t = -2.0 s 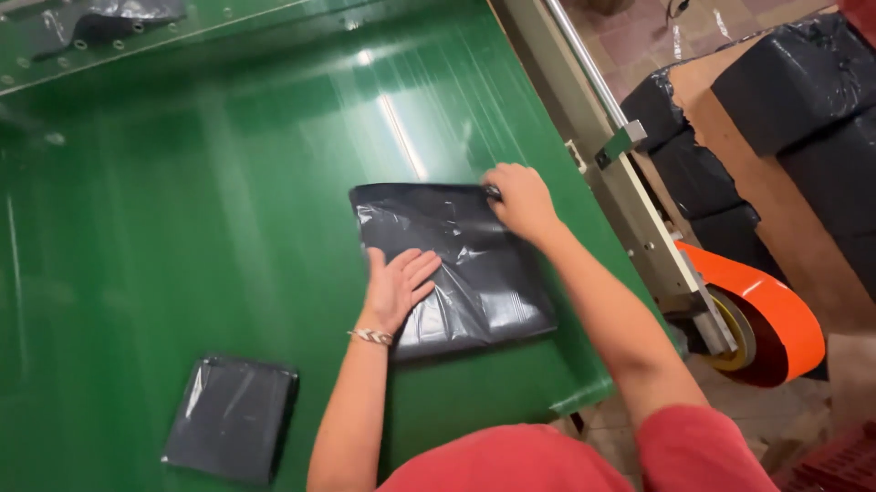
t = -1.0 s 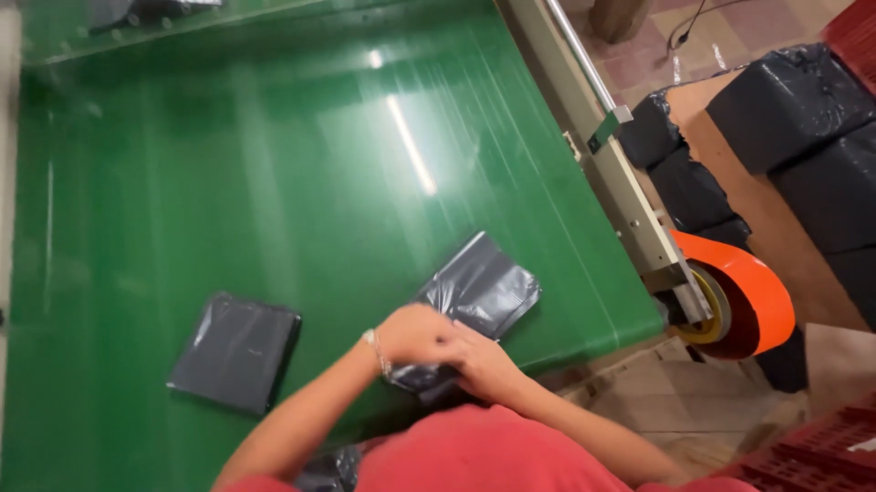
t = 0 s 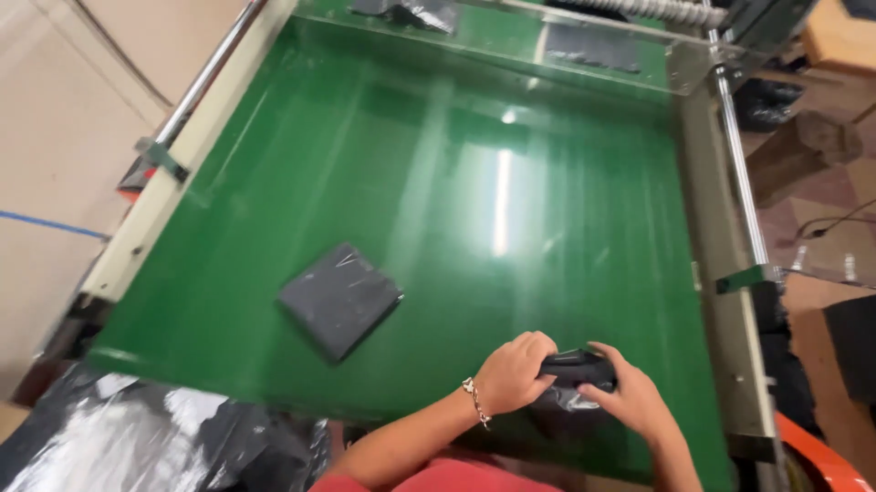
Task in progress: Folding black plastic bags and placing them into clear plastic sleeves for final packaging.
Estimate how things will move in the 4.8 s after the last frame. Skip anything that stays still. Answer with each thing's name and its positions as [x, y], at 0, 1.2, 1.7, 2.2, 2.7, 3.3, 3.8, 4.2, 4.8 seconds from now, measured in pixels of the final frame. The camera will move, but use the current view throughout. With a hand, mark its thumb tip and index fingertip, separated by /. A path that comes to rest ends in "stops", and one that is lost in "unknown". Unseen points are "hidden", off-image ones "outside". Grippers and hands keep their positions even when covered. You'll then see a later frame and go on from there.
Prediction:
folded black plastic bag: [575, 383] [349, 313] [378, 324] [375, 337] [458, 381] [457, 363] [404, 358] [399, 351] [409, 338]
folded black plastic bag: [339, 301] [312, 302] hidden hidden hidden hidden hidden hidden hidden
clear plastic sleeve: hidden outside [75, 469] [100, 462] [292, 256] [390, 267] [382, 262] [386, 256] [370, 253]
left hand: [551, 374]/[550, 358] [267, 306]/[251, 288] [184, 425]/[164, 429] [80, 464]/[82, 460] [354, 291]/[346, 300] [411, 296]/[406, 294] [423, 301]/[419, 282] [428, 314]/[436, 308] [355, 324]/[349, 319]
right hand: [579, 390]/[590, 345] [349, 305]/[345, 284] [354, 317]/[361, 306] [361, 325]/[366, 311] [465, 372]/[469, 350] [474, 360]/[478, 348] [415, 344]/[427, 329] [411, 330]/[430, 319] [451, 296]/[450, 302]

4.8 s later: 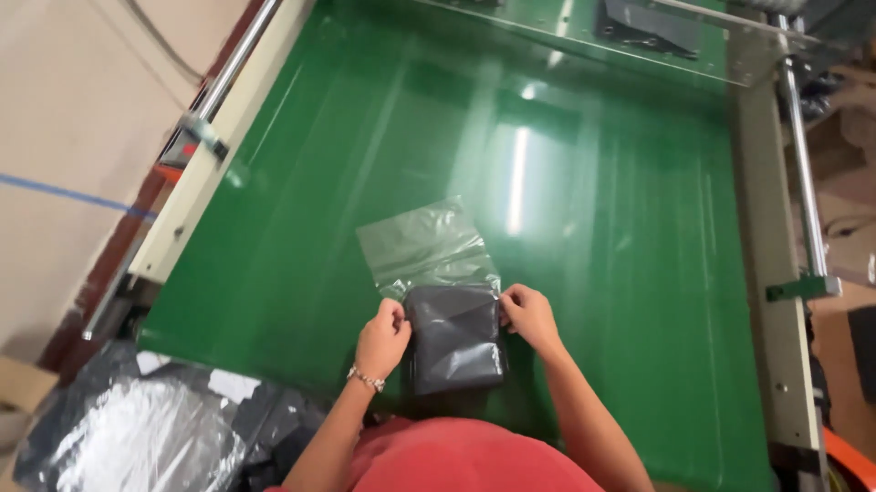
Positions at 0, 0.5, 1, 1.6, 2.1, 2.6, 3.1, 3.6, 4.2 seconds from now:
folded black plastic bag: [454, 338] [460, 334] [466, 367] [410, 295] [474, 279] [468, 287] [466, 287] [483, 282] [479, 282]
clear plastic sleeve: [427, 256] [422, 266] [421, 350] [402, 313] [466, 291] [466, 303] [470, 299] [489, 291] [487, 290]
small white paper label: [227, 384] [227, 384] [227, 384] [227, 384] [229, 372] [148, 403] [449, 399] [535, 398] [476, 295]
left hand: [406, 324]/[400, 319] [414, 323]/[404, 318] [399, 383]/[392, 380] [257, 402]/[267, 406] [244, 368]/[230, 378] [156, 408]/[159, 416] [436, 391]/[430, 392] [488, 349]/[481, 341] [494, 363]/[480, 366]
right hand: [502, 298]/[499, 304] [500, 296]/[498, 304] [518, 390]/[523, 399] [501, 339]/[499, 335] [546, 355]/[540, 356] [550, 330]/[560, 331] [459, 397]/[456, 401] [540, 402]/[540, 406] [469, 306]/[474, 304]

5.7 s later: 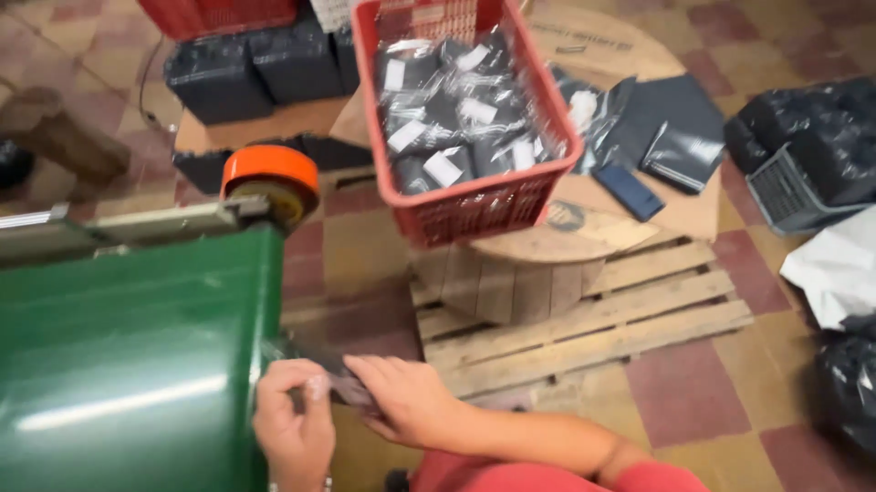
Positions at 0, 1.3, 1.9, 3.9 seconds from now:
folded black plastic bag: [326, 374] [414, 52] [407, 54] hidden
clear plastic sleeve: [318, 374] [415, 46] [409, 51] hidden
left hand: [311, 380]/[311, 383] [417, 48]/[405, 33] [443, 72]/[413, 47] [523, 414]/[488, 373]
right hand: [365, 420]/[349, 360] [422, 56]/[428, 59] [501, 13]/[504, 8] [677, 231]/[675, 213]

